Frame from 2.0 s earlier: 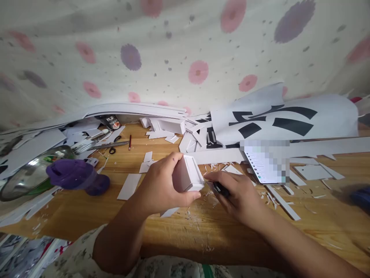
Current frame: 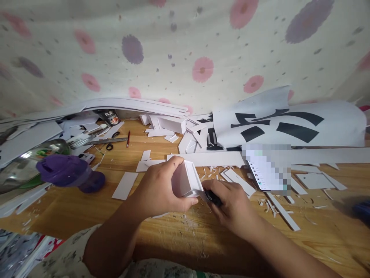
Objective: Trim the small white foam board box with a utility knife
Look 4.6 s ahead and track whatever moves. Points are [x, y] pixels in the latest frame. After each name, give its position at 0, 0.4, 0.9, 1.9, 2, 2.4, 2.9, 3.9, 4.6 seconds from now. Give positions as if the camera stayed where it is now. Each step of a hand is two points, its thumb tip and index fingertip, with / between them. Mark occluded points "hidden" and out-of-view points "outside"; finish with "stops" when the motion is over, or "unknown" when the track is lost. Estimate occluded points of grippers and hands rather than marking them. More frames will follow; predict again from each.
small white foam board box: [187, 180] [188, 180] [188, 184] [193, 193] [193, 196] [192, 200] [193, 200] [195, 208] [192, 198]
black utility knife: [212, 197] [212, 197] [211, 200] [211, 192] [211, 191] [216, 186] [212, 195] [212, 190] [212, 185]
left hand: [192, 197]/[186, 168] [191, 198]/[186, 168] [191, 204]/[184, 176] [196, 215]/[189, 186] [199, 225]/[192, 191] [197, 225]/[190, 189] [194, 223]/[192, 186] [200, 235]/[196, 195] [197, 223]/[191, 192]
right hand: [215, 196]/[200, 189] [216, 199]/[200, 192] [216, 201]/[200, 192] [212, 192]/[199, 186] [210, 189]/[201, 184] [213, 185]/[204, 182] [212, 194]/[201, 190] [210, 189]/[200, 186] [211, 184]/[203, 179]

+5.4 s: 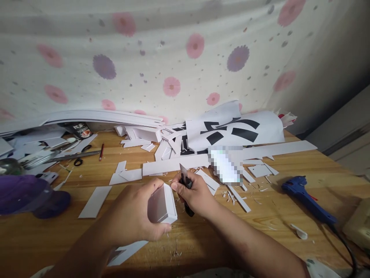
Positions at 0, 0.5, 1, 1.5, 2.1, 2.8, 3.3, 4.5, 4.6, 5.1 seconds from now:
small white foam board box: [162, 205] [157, 210] [155, 202] [159, 205] [161, 207] [159, 201] [166, 189] [161, 188] [161, 181] [160, 177]
black utility knife: [187, 188] [194, 183] [183, 193] [180, 200] [181, 200] [190, 186] [186, 190] [187, 193] stops
left hand: [165, 221]/[167, 198] [156, 233]/[159, 199] [159, 221]/[157, 185] [164, 226]/[161, 190] [167, 230]/[163, 191] [161, 217]/[162, 185] [157, 194]/[169, 174] [158, 195]/[164, 176] [155, 187]/[160, 178] [164, 188]/[160, 164]
right hand: [170, 183]/[175, 186] [176, 176]/[183, 179] [181, 194]/[173, 195] [184, 199]/[173, 199] [185, 200]/[175, 200] [174, 183]/[174, 186] [171, 178]/[175, 186] [173, 175]/[176, 184] [173, 174]/[176, 183] [170, 178]/[176, 187]

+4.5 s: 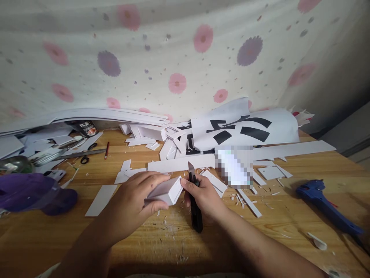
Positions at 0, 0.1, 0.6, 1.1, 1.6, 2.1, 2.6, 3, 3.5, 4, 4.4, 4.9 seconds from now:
small white foam board box: [167, 191] [167, 184] [166, 179] [163, 182] [162, 188] [161, 191] [162, 190] [161, 194] [165, 202] [166, 206] [165, 209] [162, 201]
black utility knife: [195, 197] [195, 197] [195, 198] [192, 201] [188, 196] [186, 202] [187, 207] [186, 204] [187, 197] [188, 193] [189, 191] [201, 180]
left hand: [164, 198]/[170, 179] [161, 190]/[166, 181] [170, 190]/[166, 165] [162, 185]/[162, 162] [173, 207]/[168, 167] [171, 211]/[167, 169] [169, 207]/[166, 168] [171, 216]/[167, 170] [174, 224]/[170, 174] [175, 232]/[172, 177] [173, 238]/[171, 179] [170, 229]/[169, 174]
right hand: [179, 178]/[183, 187] [180, 176]/[183, 186] [177, 181]/[182, 190] [174, 191]/[180, 199] [191, 197]/[182, 196] [190, 200]/[180, 199] [191, 206]/[179, 204] [189, 202]/[179, 201] [191, 199]/[181, 194] [189, 191]/[181, 190] [189, 189]/[181, 186] [187, 178]/[186, 181]

